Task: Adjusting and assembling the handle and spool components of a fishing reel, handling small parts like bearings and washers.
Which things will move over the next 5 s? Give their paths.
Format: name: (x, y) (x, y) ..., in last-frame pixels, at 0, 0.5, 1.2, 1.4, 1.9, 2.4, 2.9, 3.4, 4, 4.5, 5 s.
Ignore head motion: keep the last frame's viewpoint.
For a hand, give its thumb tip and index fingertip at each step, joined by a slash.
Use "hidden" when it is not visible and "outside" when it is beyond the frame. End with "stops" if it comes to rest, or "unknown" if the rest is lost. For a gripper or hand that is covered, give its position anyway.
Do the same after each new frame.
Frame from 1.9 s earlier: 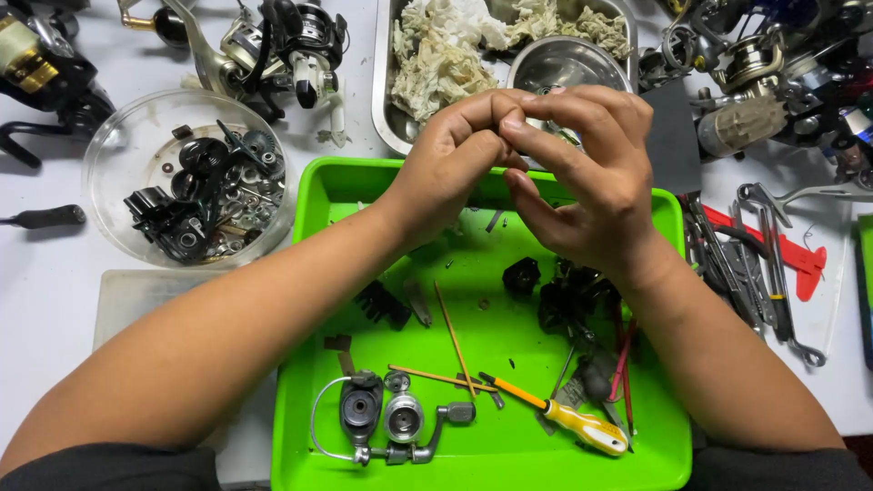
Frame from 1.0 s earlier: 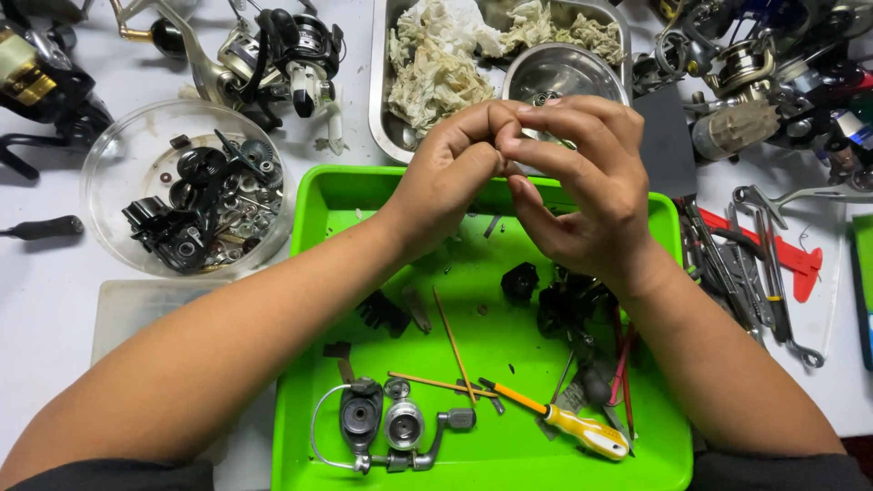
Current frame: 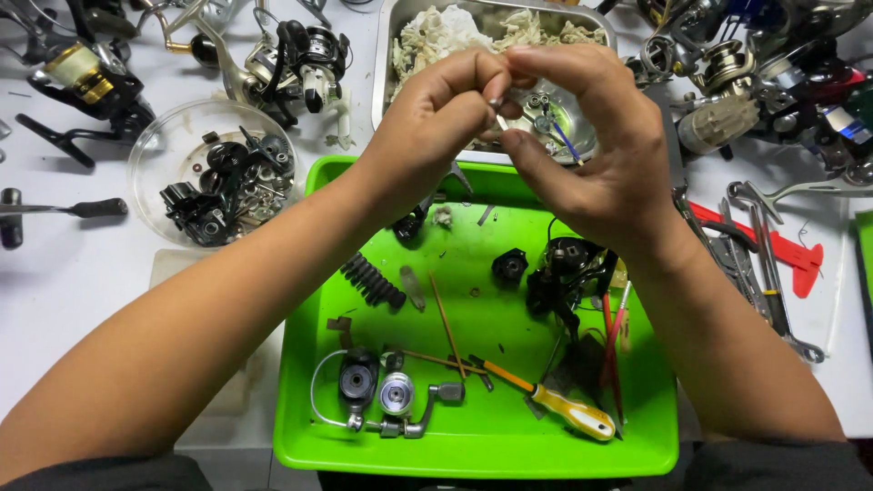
small metal ball bearing: (495, 104) (423, 175) (444, 176) (454, 175) (447, 181) hidden hidden hidden (401, 167) (407, 170) (411, 163)
left hand: (488, 117)/(487, 112) (434, 183)/(429, 180) (442, 172)/(460, 174) (453, 177)/(465, 172) (446, 182)/(451, 177) (436, 177)/(445, 180) (432, 175)/(442, 180) (429, 170)/(443, 174) (407, 171)/(400, 179) (413, 172)/(409, 184) (411, 166)/(408, 171)
right hand: (505, 126)/(518, 57) (436, 201)/(430, 167) (440, 182)/(447, 172) (447, 181)/(455, 171) (442, 183)/(442, 174) (435, 189)/(416, 174) (429, 198)/(415, 162) (434, 205)/(420, 157) (433, 215)/(419, 173) (439, 213)/(422, 174) (458, 189)/(440, 184)

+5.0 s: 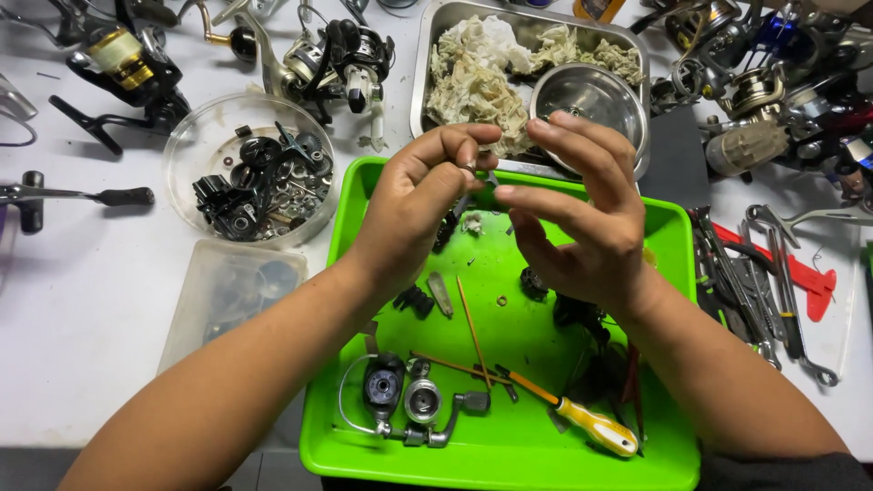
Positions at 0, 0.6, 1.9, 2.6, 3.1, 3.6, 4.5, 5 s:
left hand: (469, 172)/(467, 177) (475, 183)/(476, 187) (475, 175)/(485, 181) (478, 181)/(478, 186) (476, 173)/(481, 181) (483, 180)/(497, 182) (472, 175)/(467, 183) (481, 181)/(481, 194)
right hand: (516, 198)/(502, 192) (495, 205)/(486, 187) (494, 210)/(484, 185) (492, 206)/(488, 183) (487, 212)/(477, 173) (482, 208)/(481, 166) (490, 218)/(479, 177) (492, 212)/(482, 179)

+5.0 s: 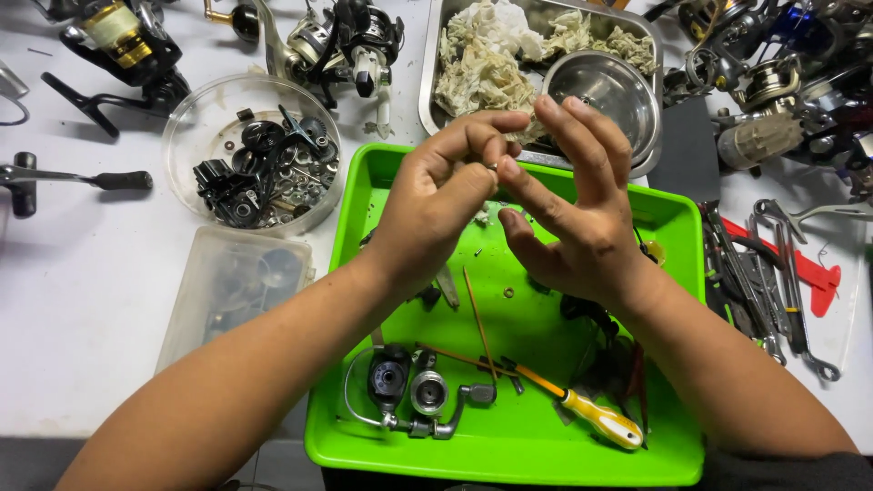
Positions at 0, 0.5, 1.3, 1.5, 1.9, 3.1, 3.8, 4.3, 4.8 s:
small metal ball bearing: (492, 166) hidden hidden hidden (502, 171) (535, 172) (540, 162) (541, 160) (567, 140)
left hand: (498, 169)/(498, 182) (500, 171)/(507, 178) (505, 174)/(525, 178) (501, 172)/(510, 181) (500, 175)/(502, 180) (479, 156)/(520, 174) (471, 150)/(523, 157) (482, 154)/(529, 157) (500, 137)/(500, 135)
right hand: (506, 201)/(499, 166) (505, 197)/(498, 159) (510, 191)/(500, 154) (511, 199)/(502, 162) (517, 197)/(517, 165) (535, 174)/(545, 166) (541, 164)/(550, 157) (543, 160)/(549, 154) (571, 146)/(578, 136)

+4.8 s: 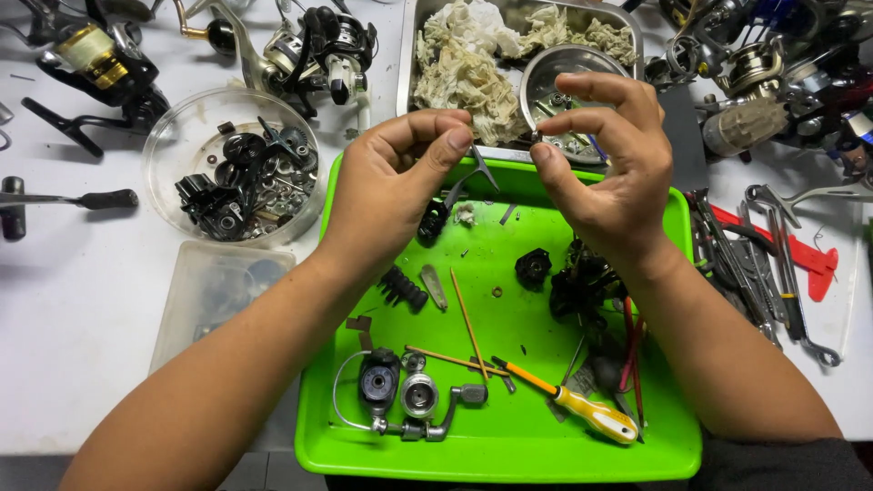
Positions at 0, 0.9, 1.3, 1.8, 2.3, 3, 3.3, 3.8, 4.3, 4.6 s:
small metal ball bearing: (536, 136) (618, 93) (617, 93) (613, 96) (607, 99) (540, 148) (535, 147) (525, 150) stops
left hand: (465, 138)/(468, 135) (435, 89)/(448, 93) (427, 83)/(435, 97) (461, 85)/(437, 100) (484, 35)/(490, 34) (490, 150)/(523, 140) (486, 159)/(520, 145) (484, 158)/(519, 155) (491, 166)/(515, 158) (494, 172)/(516, 154)
right hand: (540, 143)/(547, 132) (626, 107)/(627, 97) (626, 104)/(625, 94) (620, 106)/(619, 96) (615, 111)/(614, 101) (543, 151)/(551, 142) (537, 152)/(544, 139) (527, 154)/(533, 142) (518, 155)/(526, 148) (518, 152)/(530, 143)

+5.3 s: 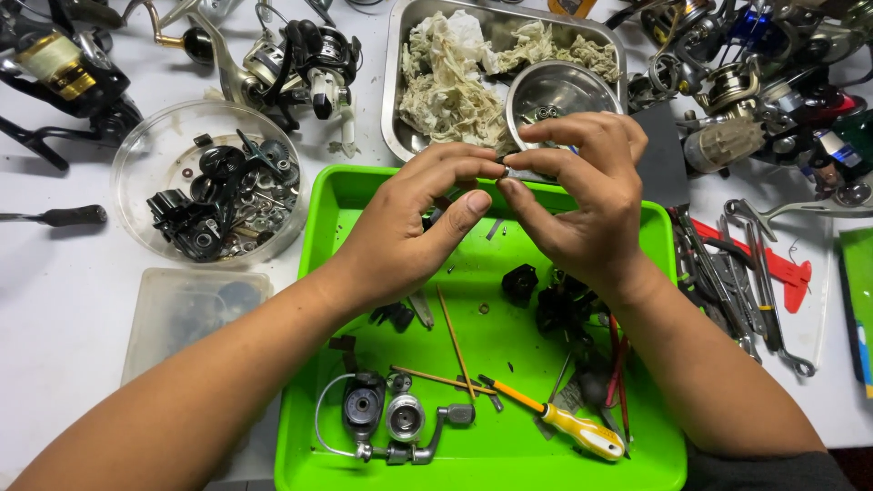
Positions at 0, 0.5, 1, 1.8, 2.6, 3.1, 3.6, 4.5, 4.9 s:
small metal ball bearing: (503, 170) (516, 168) (524, 162) (522, 162) (501, 185) stops
left hand: (483, 200)/(502, 178) (427, 133)/(444, 113) (399, 108)/(413, 88) (429, 131)/(423, 97) (471, 169)/(484, 139) (475, 169)/(489, 143) (476, 169)/(489, 144) (447, 140)/(453, 108) (451, 147)/(451, 107)
right hand: (501, 174)/(512, 165) (512, 171)/(527, 160) (520, 166)/(536, 157) (519, 170)/(531, 162) (497, 191)/(508, 178) (500, 189)/(513, 180) stops

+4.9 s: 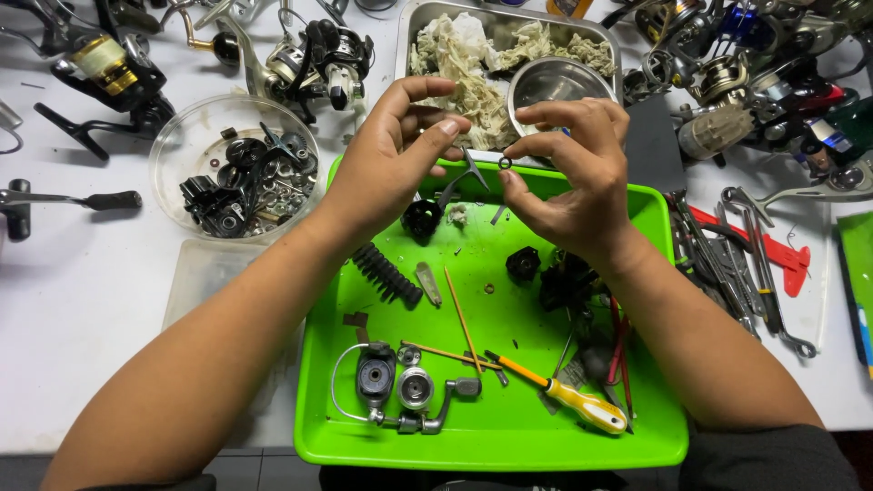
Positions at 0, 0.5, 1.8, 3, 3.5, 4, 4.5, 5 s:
black reel body with metal foot: (421, 218) (421, 218) (421, 218) (428, 219) (436, 225) (454, 216) (484, 208) (492, 200)
left hand: (454, 128)/(454, 93) (459, 141)/(462, 99) (388, 87)/(366, 38) (424, 242)/(441, 189) (403, 234)/(437, 186) (433, 239)/(453, 191) (466, 237)/(471, 193) (474, 235)/(481, 192)
right hand: (504, 166)/(513, 157) (505, 165)/(511, 154) (466, 136)/(470, 127) (499, 144)/(501, 145) (478, 166)/(479, 160) (487, 153)/(489, 148) (508, 150)/(510, 139) (504, 160)/(508, 151)

